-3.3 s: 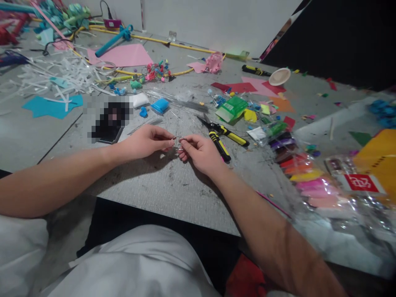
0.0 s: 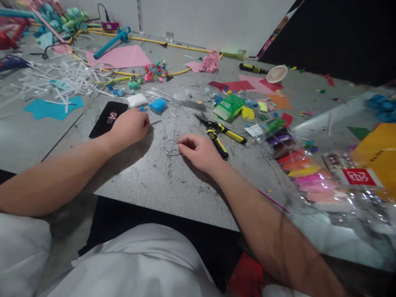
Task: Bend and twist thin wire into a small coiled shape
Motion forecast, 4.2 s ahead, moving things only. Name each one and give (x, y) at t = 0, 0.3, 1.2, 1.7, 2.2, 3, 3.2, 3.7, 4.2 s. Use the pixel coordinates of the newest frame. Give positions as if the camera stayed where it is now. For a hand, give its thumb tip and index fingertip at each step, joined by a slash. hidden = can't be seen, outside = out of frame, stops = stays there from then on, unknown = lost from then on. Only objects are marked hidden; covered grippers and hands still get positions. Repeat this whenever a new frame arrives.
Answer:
left hand: (145, 124)/(145, 127) (145, 120)/(147, 123) (170, 140)/(169, 133) (172, 141)/(165, 145) (174, 144)/(167, 147) (176, 149)/(170, 143) (175, 150)/(170, 145) (173, 153)/(167, 147) (175, 153)/(171, 146)
right hand: (177, 146)/(176, 147) (175, 147)/(177, 147) (176, 141)/(181, 144) (176, 139)/(178, 137) (175, 140)/(178, 139) stops

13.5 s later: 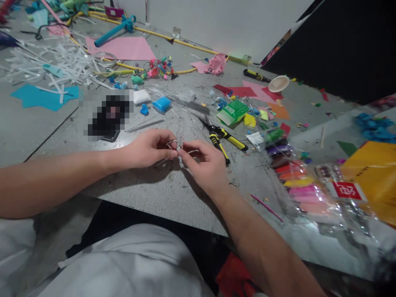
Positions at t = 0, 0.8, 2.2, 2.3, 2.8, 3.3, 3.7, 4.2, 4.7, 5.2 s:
left hand: (183, 158)/(172, 151) (182, 155)/(173, 148) (179, 155)/(171, 155) (180, 155)/(172, 153) (179, 150)/(171, 155) (184, 154)/(171, 157) (187, 157)/(178, 156) (184, 156)/(180, 153) (189, 162)/(174, 155) (189, 158)/(175, 150)
right hand: (177, 150)/(178, 149) (178, 149)/(177, 152) (178, 150)/(176, 155) (179, 150)/(177, 154) (183, 143)/(185, 147) (183, 143)/(190, 146) (187, 146)/(193, 148) (187, 148)/(194, 149) (178, 154)/(183, 154) (177, 151)/(182, 148)

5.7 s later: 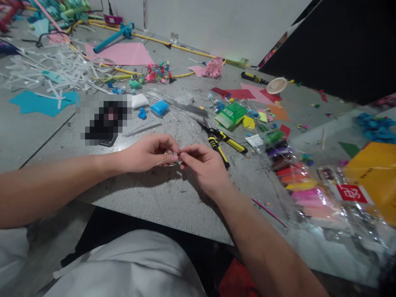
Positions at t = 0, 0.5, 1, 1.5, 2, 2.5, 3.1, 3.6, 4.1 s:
thin silver wire shape: (174, 159) (175, 159) (173, 161) (171, 168) (170, 167) (168, 166) (169, 164) stops
left hand: (183, 163)/(175, 156) (184, 162)/(175, 157) (186, 164)/(172, 163) (183, 174)/(177, 165) (183, 168)/(175, 165) (177, 168)/(172, 165) (180, 166)/(175, 164) (178, 159)/(175, 153) (178, 158)/(173, 155)
right hand: (173, 157)/(179, 154) (174, 153)/(179, 153) (175, 155)/(179, 154) (176, 157)/(178, 159) (172, 159)/(175, 161) (172, 158)/(172, 163) (178, 157)/(171, 161) (185, 159)/(169, 158) (179, 161)/(167, 162)

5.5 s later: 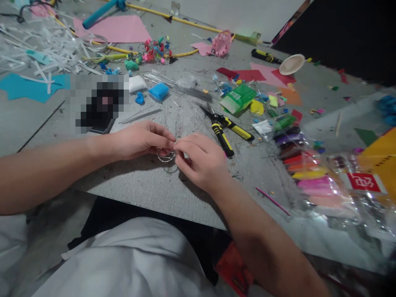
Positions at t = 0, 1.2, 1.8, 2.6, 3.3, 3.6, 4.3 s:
thin silver wire shape: (167, 153) (169, 149) (170, 145) (170, 144) (170, 139) (170, 139) (173, 141)
left hand: (177, 149)/(174, 144) (180, 155)/(176, 148) (178, 148)/(175, 142) (175, 150)/(176, 139) (175, 148)/(176, 134) (178, 145)/(180, 134) (178, 146)/(178, 144)
right hand: (178, 150)/(168, 154) (177, 150)/(168, 153) (177, 148)/(171, 151) (176, 146)/(172, 153) (175, 147)/(172, 153) (172, 144)/(174, 149) (175, 144)/(176, 148)

